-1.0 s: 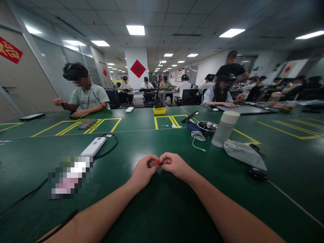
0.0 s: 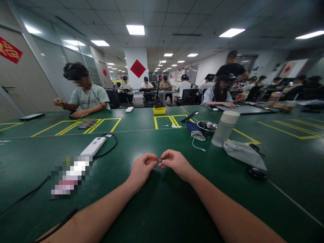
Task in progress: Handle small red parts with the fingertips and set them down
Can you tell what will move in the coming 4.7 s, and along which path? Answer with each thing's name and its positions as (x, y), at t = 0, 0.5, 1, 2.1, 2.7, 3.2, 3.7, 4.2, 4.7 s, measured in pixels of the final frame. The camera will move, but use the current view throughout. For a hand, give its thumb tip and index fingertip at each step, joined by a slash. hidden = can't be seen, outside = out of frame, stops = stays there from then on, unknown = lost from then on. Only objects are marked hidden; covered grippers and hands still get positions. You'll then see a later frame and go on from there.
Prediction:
small orange-red plastic part: (156, 160) (157, 161) (158, 159) (163, 157) hidden hidden (205, 162) hidden hidden
right hand: (161, 163)/(162, 159) (161, 164)/(162, 160) (161, 165)/(160, 157) (161, 163)/(164, 157) (182, 147)/(183, 146) unknown

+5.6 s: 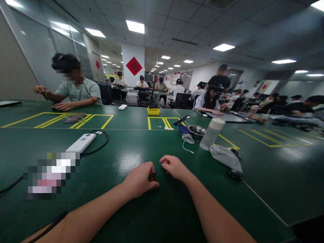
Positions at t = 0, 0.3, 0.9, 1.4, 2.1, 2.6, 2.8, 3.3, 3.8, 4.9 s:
small dark red part with silver tip: (152, 178) (154, 172) (155, 174) (156, 175) (157, 172) (159, 173) (158, 172) (156, 170) (155, 167) (153, 166)
left hand: (156, 184)/(153, 176) (151, 175)/(153, 174) (149, 176)/(155, 174) (148, 177)/(154, 174) (148, 173)/(155, 169) (147, 174)/(154, 171) (148, 174)/(154, 172) (148, 170)/(152, 169) (149, 168)/(155, 166) (151, 168)/(152, 165)
right hand: (163, 167)/(160, 165) (157, 179)/(155, 173) (160, 178)/(157, 174) (159, 178)/(156, 176) (158, 176)/(156, 174) (159, 180)/(156, 175) (161, 176)/(157, 174) (156, 174)/(153, 169) (156, 171)/(153, 168) (154, 169)/(153, 165)

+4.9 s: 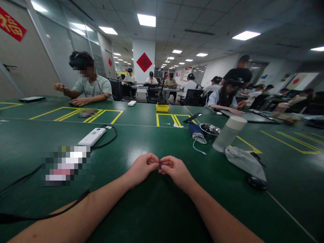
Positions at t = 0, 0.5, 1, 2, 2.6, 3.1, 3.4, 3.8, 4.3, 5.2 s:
right hand: (162, 168)/(161, 163) (161, 167)/(160, 161) (163, 166)/(161, 161) (162, 165)/(161, 162) (163, 165)/(162, 161) (164, 164)/(162, 160) (164, 165)/(163, 161) (163, 165)/(163, 161) (162, 166)/(162, 162) (166, 162)/(163, 160)

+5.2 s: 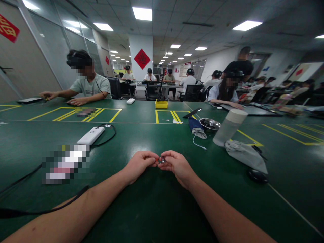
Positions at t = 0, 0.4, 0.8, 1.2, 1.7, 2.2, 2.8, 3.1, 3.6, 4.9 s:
right hand: (165, 158)/(162, 156) (163, 158)/(162, 155) (164, 159)/(163, 155) (165, 154)/(162, 157) (162, 161)/(161, 157) (163, 161)/(161, 157) (162, 162)/(161, 157) (162, 162)/(161, 157) (162, 165)/(160, 159) (162, 162)/(161, 157)

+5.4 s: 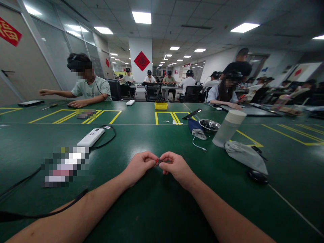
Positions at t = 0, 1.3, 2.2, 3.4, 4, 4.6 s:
left hand: (157, 163)/(158, 162) (158, 163)/(158, 160) (160, 168)/(162, 159) (160, 165)/(164, 156) (159, 165)/(164, 158) (161, 167)/(165, 162)
right hand: (160, 165)/(161, 160) (161, 163)/(163, 160) (163, 160)/(163, 157) (161, 166)/(158, 161) (189, 141)/(189, 139) (199, 140)/(199, 139)

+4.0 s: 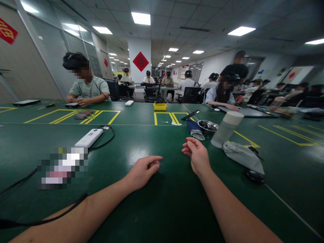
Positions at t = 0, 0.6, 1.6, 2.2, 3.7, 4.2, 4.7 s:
small dark red part with silver tip: hidden hidden (222, 148) (226, 153) (214, 159) stops
left hand: (159, 165)/(163, 159) (160, 167)/(164, 163) (159, 170)/(163, 169) stops
right hand: (188, 142)/(188, 140) (198, 141)/(198, 140) (242, 154)/(229, 145) (253, 151)/(232, 146) (185, 146)/(184, 147) (186, 140)/(188, 136) (185, 137)/(186, 136)

